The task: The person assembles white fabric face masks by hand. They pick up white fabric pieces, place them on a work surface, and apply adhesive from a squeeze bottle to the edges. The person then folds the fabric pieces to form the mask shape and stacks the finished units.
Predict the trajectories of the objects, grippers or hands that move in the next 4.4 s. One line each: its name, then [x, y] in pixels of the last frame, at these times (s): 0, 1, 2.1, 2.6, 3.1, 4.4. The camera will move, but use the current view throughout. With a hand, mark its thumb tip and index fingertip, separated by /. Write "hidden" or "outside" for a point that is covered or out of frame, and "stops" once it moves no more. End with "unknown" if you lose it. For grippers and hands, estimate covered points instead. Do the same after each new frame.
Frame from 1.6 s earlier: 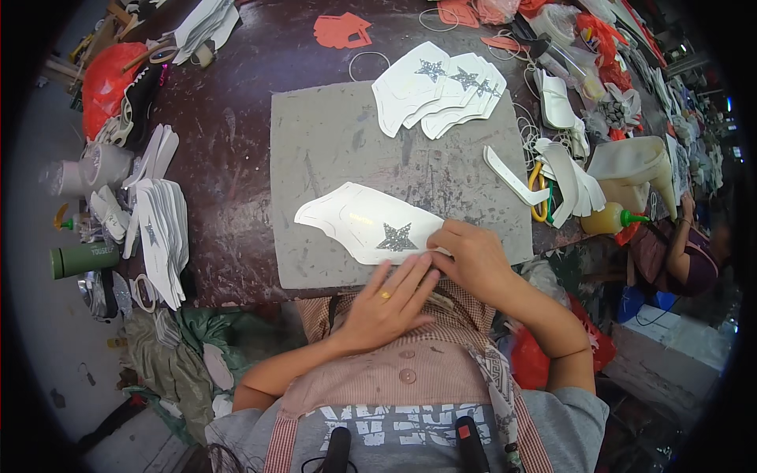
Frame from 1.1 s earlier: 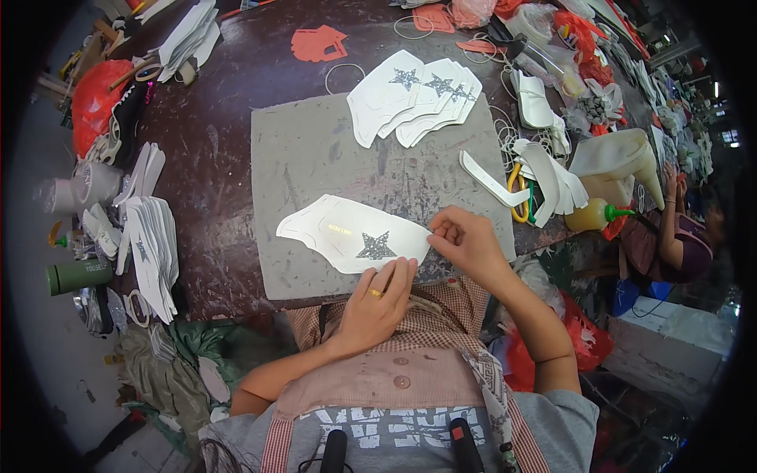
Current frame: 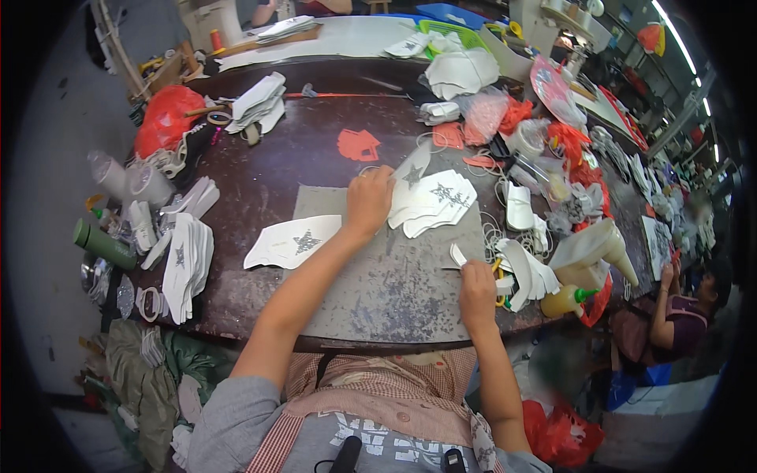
white fabric piece with glitter star: [408, 175] [349, 305] [354, 310] [356, 308] [354, 310] [284, 251]
narrow white fabric strip: [460, 257] [352, 332] [379, 341] [397, 338] [398, 336] hidden
narrow white fabric strip: hidden [470, 270] [470, 270] [470, 270] [470, 270] [461, 259]
left hand: [396, 188]/[388, 180] [324, 344]/[323, 325] [352, 371]/[360, 339] [375, 374]/[390, 350] [376, 362]/[393, 340] [417, 196]/[409, 178]
right hand: [466, 275]/[467, 273] [357, 330]/[364, 335] [398, 339]/[400, 336] [415, 331]/[419, 316] [414, 323]/[419, 313] [472, 272]/[473, 267]

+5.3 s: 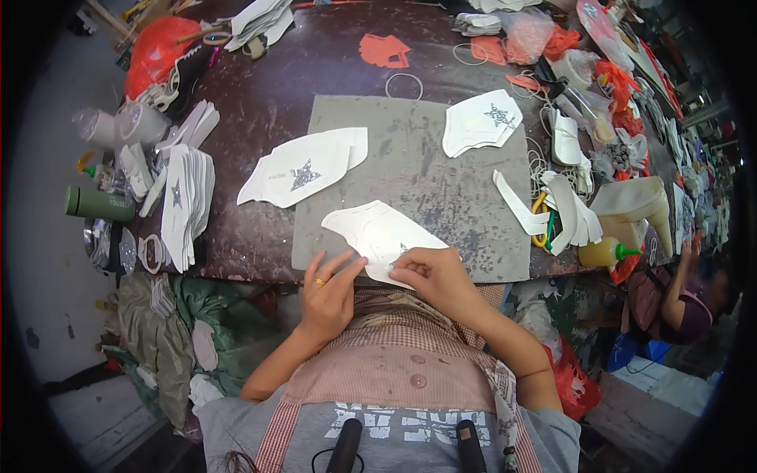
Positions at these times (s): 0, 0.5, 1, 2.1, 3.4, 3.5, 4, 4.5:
white fabric piece with glitter star: [384, 236] [383, 239] [384, 238] [390, 244] [300, 175] stops
white fabric piece with glitter star: [479, 121] [479, 121] [479, 121] [479, 121] [479, 121] [479, 121] [478, 105] [387, 244]
narrow white fabric strip: [384, 273] [386, 273] [391, 274] [432, 279] hidden hidden hidden hidden
narrow white fabric strip: [516, 206] [516, 206] [516, 206] [516, 206] [496, 195] [496, 194] [491, 226] [403, 270]
left hand: [350, 279]/[361, 261] [377, 316]/[378, 293] [386, 316]/[379, 280] [407, 321]/[421, 288] [296, 154]/[295, 138] [324, 137]/[323, 115] [471, 120]/[469, 105] [362, 266]/[372, 246]
right hand: [397, 274]/[400, 270] [397, 271]/[403, 272] [396, 275]/[401, 273] [443, 275]/[450, 260] [506, 211]/[515, 198] [508, 210]/[516, 200] [495, 238]/[497, 233] [426, 271]/[427, 272]

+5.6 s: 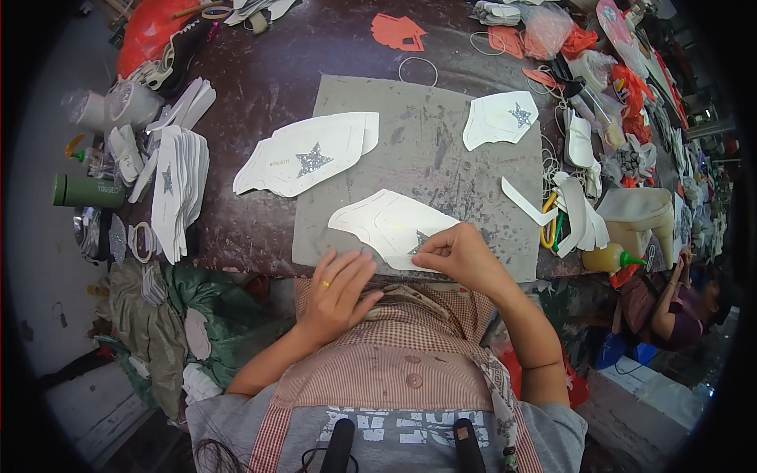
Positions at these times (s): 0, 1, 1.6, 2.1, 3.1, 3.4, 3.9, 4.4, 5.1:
white fabric piece with glitter star: [394, 228] [403, 231] [401, 231] [400, 232] [299, 153] stops
white fabric piece with glitter star: [500, 119] [500, 119] [500, 119] [500, 119] [500, 116] [503, 123] [398, 232] [404, 222] [399, 223]
narrow white fabric strip: [402, 263] [434, 265] [451, 263] [456, 259] hidden hidden hidden hidden hidden
narrow white fabric strip: [525, 203] [525, 203] [525, 203] [525, 203] [504, 227] [524, 237] [426, 267] [420, 257] [409, 260]
left hand: [379, 295]/[370, 264] [396, 306]/[406, 272] [430, 318]/[445, 279] [437, 303]/[456, 267] [468, 110]/[461, 96] [492, 118]/[494, 109] [380, 271]/[389, 247] [392, 275]/[387, 237] [389, 303]/[391, 275]
right hand: [419, 262]/[423, 259] [457, 269]/[461, 259] [467, 260]/[470, 240] [481, 242]/[487, 226] [505, 228]/[506, 219] [528, 232]/[525, 229] [447, 274]/[445, 271] [443, 261]/[444, 259] [420, 259]/[425, 261]

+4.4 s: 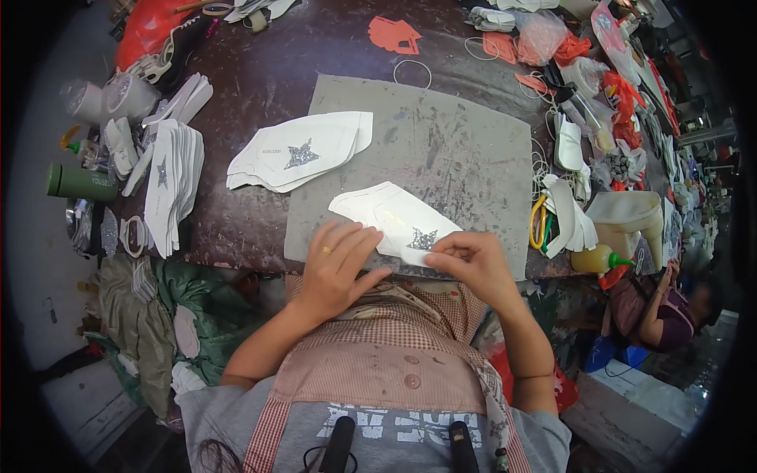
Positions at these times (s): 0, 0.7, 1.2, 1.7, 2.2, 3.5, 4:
white fabric piece with glitter star: [394, 220] [388, 221] [391, 219] [398, 225] [396, 220] [291, 153] [188, 194]
narrow white fabric strip: [409, 254] [398, 258] [400, 259] [420, 263] [428, 261] hidden hidden
left hand: [382, 272]/[377, 234] [379, 301]/[381, 272] [384, 301]/[388, 264] [381, 297]/[397, 266] [413, 295]/[430, 266] [287, 148]/[284, 101] [204, 185]/[185, 146]
right hand: [432, 259]/[433, 256] [409, 258]/[415, 260] [408, 259]/[415, 256] [444, 270]/[447, 263] [441, 266]/[442, 256] [486, 216]/[486, 215] [493, 216]/[493, 214]

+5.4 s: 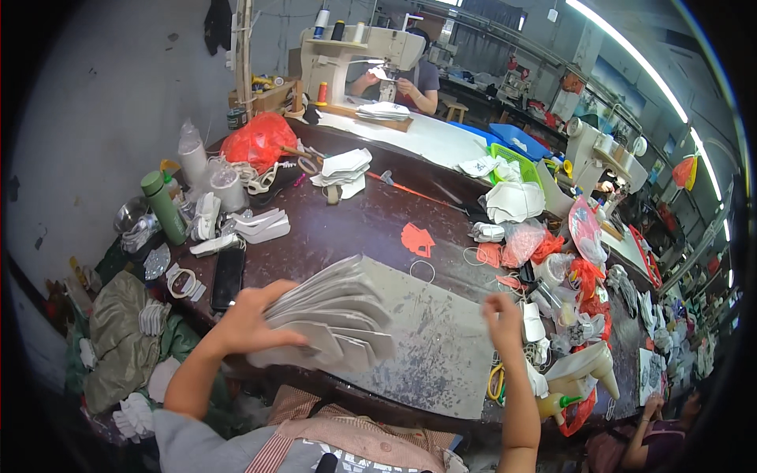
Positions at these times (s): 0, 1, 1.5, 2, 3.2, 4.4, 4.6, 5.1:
stack of white star fabric pieces: [328, 317] [368, 380] [368, 292] [448, 162] [459, 202] stops
stack of plain white fabric pieces: [343, 171] [343, 171] [343, 171] [343, 171] [341, 175] [320, 195] [270, 294] [264, 291]
left hand: [303, 345]/[303, 284] [381, 374]/[388, 355] [358, 278]/[377, 285] [443, 157]/[447, 162] [340, 168]/[327, 170] [333, 197]/[339, 196] [264, 287]/[271, 263] [256, 284]/[254, 260]
right hand: [485, 308]/[489, 301] [431, 392]/[435, 310] [478, 321]/[468, 323] [438, 338]/[437, 336] [448, 342]/[448, 339] [458, 334]/[453, 329] [540, 372]/[527, 359] [547, 419]/[541, 394]

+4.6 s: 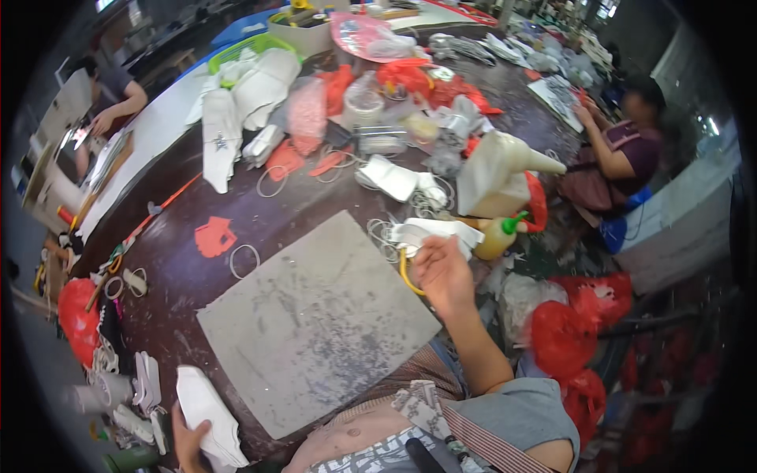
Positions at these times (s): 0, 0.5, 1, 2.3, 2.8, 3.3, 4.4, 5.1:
plain white fabric piece: hidden hidden [195, 406] [315, 391] [317, 390] [317, 388] [318, 388] [310, 378]
yellow glue bottle with green nozzle: [496, 238] [495, 234] [512, 255] [361, 286] [342, 285] [335, 282] [343, 287] [360, 305]
left hand: [202, 419]/[184, 394] [200, 419]/[177, 409] [203, 420]/[179, 413] [319, 387]/[309, 368] [320, 387]/[309, 367] [319, 386]/[308, 366] [318, 386]/[308, 366] [309, 372]/[293, 356]
right hand: [454, 237]/[424, 241] [511, 241]/[481, 227] [537, 272]/[531, 226] [369, 283]/[362, 261] [352, 285]/[344, 262] [339, 277]/[336, 262] [345, 284]/[342, 269] [367, 303]/[369, 286]

